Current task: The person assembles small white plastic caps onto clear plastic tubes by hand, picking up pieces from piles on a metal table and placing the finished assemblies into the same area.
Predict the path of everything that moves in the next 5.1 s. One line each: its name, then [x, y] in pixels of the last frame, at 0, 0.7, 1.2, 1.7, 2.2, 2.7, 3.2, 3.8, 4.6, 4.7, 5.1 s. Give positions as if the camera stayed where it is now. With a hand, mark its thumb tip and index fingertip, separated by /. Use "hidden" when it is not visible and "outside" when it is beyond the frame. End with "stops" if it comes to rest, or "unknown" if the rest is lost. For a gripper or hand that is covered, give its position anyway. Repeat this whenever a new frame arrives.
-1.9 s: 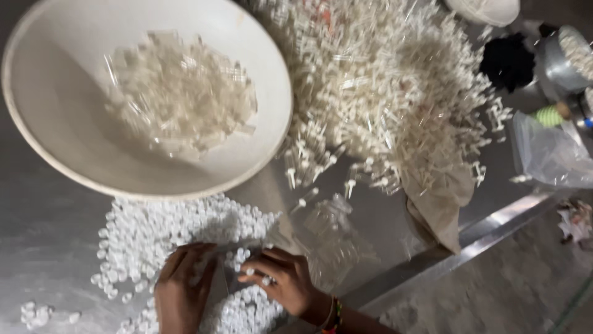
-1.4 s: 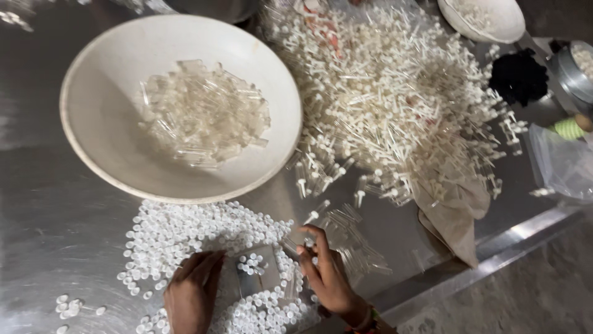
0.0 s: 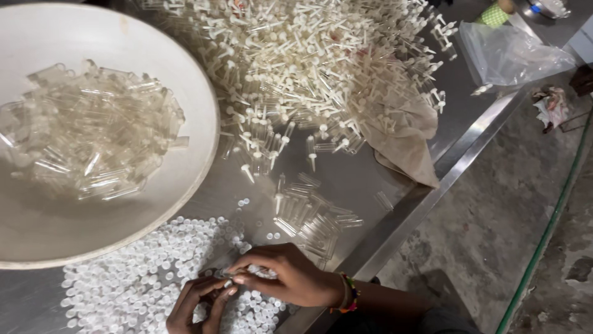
clear plastic tube: [230, 276] [226, 291] hidden hidden hidden hidden hidden hidden hidden hidden hidden
clear plastic tube: hidden hidden hidden [262, 225] [231, 279] [227, 293] hidden hidden hidden hidden hidden
clear plastic tube: hidden hidden hidden hidden hidden hidden hidden [254, 230] [217, 291] [208, 296] hidden
left hand: [232, 289]/[222, 281] [185, 294]/[177, 282] [188, 291]/[186, 283] [201, 288]/[195, 277] [225, 293]/[218, 276] [211, 298]/[204, 279] [207, 286]/[201, 280] [227, 290]/[225, 283] [212, 297]/[204, 286] [197, 301]/[187, 289] outside
right hand: [242, 285]/[234, 272] [227, 303]/[227, 294] [255, 265]/[263, 261] [279, 230]/[269, 210] [239, 287]/[228, 273] [233, 302]/[232, 291] [250, 238]/[254, 235] [256, 236]/[253, 218] [225, 299]/[224, 290] [223, 300]/[215, 287] [142, 242]/[126, 227]

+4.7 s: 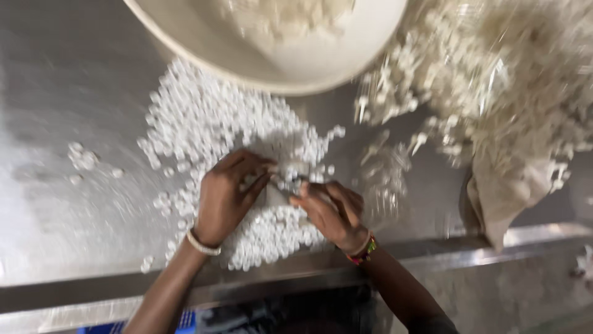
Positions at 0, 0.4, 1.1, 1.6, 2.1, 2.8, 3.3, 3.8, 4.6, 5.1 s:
pile of white plastic caps: [222, 130] [222, 130] [243, 189] [242, 187] [224, 180] [277, 166] [279, 155] stops
left hand: [269, 183]/[271, 167] [176, 131]/[98, 73] [241, 141]/[225, 101] [251, 208]/[211, 159] [227, 235]/[182, 176] [287, 182]/[265, 130] [278, 173]/[265, 131] [277, 166]/[275, 133] [284, 179]/[281, 145] [278, 179]/[270, 140]
right hand: [292, 200]/[302, 186] [300, 99]/[314, 75] [230, 157]/[222, 112] [248, 142]/[237, 114] [246, 155]/[236, 125] [305, 126]/[311, 104] [405, 128]/[422, 96] [367, 99]/[367, 92] [356, 78]/[394, 43] [337, 120]/[353, 101]

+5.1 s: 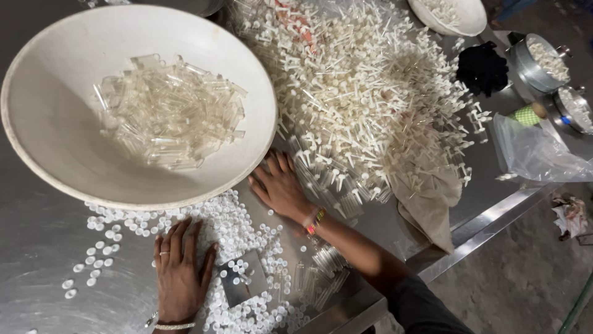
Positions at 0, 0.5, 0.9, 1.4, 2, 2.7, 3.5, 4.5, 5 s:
clear tube with white applicator: hidden [265, 213] [265, 213] [291, 184] hidden hidden hidden hidden hidden
left hand: [215, 247]/[196, 220] [205, 247]/[208, 239] [215, 251]/[216, 236] [209, 253]/[208, 246] [209, 253]/[208, 245] [211, 250]/[212, 241] [209, 249]/[211, 240] [210, 255]/[211, 245] [212, 254]/[213, 246]
right hand: [251, 185]/[257, 167] [291, 228]/[288, 207] [289, 217]/[277, 206] [306, 196]/[301, 180] [355, 145]/[369, 129] [327, 193]/[337, 181] [328, 186]/[319, 178] [351, 118]/[362, 110] [293, 161]/[280, 153]

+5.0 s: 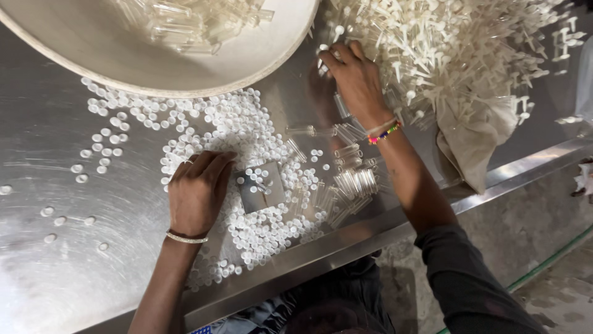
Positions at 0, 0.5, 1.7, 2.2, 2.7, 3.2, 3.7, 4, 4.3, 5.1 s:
clear plastic tube: hidden hidden [316, 186] [288, 171] [289, 183] [286, 190] [275, 199] [279, 202] [308, 239] hidden
left hand: [230, 163]/[232, 154] [255, 191]/[258, 178] [227, 169]/[222, 166] [231, 173]/[229, 164] [238, 175]/[242, 167] [249, 187]/[255, 174] [258, 197]/[263, 186] [261, 201]/[266, 190] [265, 190]/[265, 180] [262, 192]/[260, 182]
right hand: [339, 67]/[325, 53] [310, 141]/[302, 127] [324, 182]/[326, 177] [295, 177]/[290, 166] [294, 189]/[290, 192] [293, 198]/[283, 202] [286, 206]/[283, 206] [286, 210]/[287, 211] [299, 241]/[307, 240] [305, 131]/[302, 120]

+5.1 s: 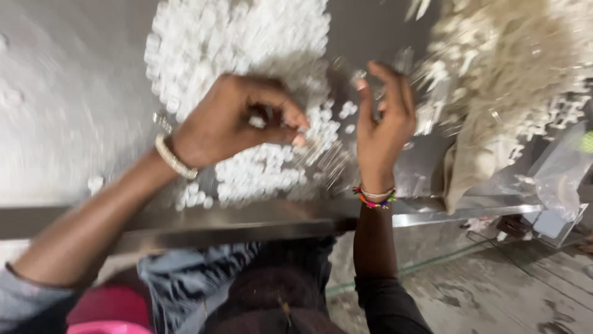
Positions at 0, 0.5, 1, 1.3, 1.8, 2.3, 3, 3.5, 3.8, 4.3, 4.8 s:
clear plastic tube: [361, 76] [309, 144] [295, 144] [276, 135] hidden hidden hidden hidden hidden hidden hidden
clear plastic tube: hidden [387, 94] [387, 94] [387, 94] [373, 99] [344, 141] [296, 136] hidden hidden hidden hidden
clear plastic tube: hidden hidden hidden hidden hidden hidden hidden hidden [336, 138] [305, 143] hidden
small white plastic cap: hidden [298, 138] [288, 139] [273, 133] hidden hidden hidden hidden hidden hidden hidden
left hand: [298, 139]/[300, 126] [294, 149]/[296, 131] [291, 146]/[287, 134] [262, 101]/[270, 80] [271, 96]/[273, 90] [303, 148]/[307, 139] [274, 115]/[285, 102] [274, 112]/[276, 108] [295, 156]/[311, 145] [281, 136]/[301, 119] [271, 104]/[295, 92]
right hand: [364, 86]/[371, 72] [318, 142]/[323, 143] [303, 141]/[314, 148] [278, 139]/[295, 146] [381, 104]/[388, 89] [345, 149]/[355, 143] [296, 152]/[303, 143] [411, 79]/[422, 64] [333, 135]/[346, 119] [308, 151]/[322, 148] [348, 161]/[370, 135]

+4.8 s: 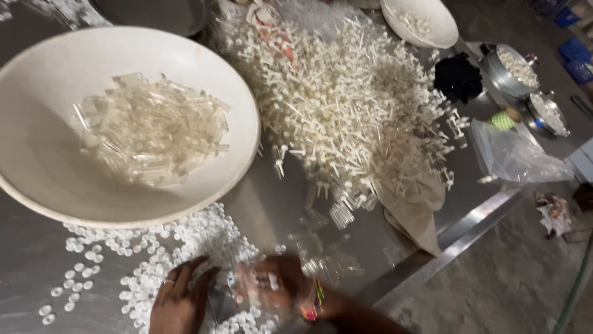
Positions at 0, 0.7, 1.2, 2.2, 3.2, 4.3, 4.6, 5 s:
left hand: [205, 284]/[214, 267] [204, 276]/[206, 262] [191, 268]/[191, 259] [201, 283]/[198, 278] [203, 296]/[199, 284] [225, 290]/[225, 274] [148, 252]/[140, 235] [212, 271]/[212, 261]
right hand: [246, 289]/[241, 267] [282, 230]/[288, 209] [298, 251]/[282, 234] [290, 256]/[277, 245] [299, 251]/[290, 232] [264, 292]/[256, 278] [250, 314]/[250, 296] [340, 210]/[320, 197]

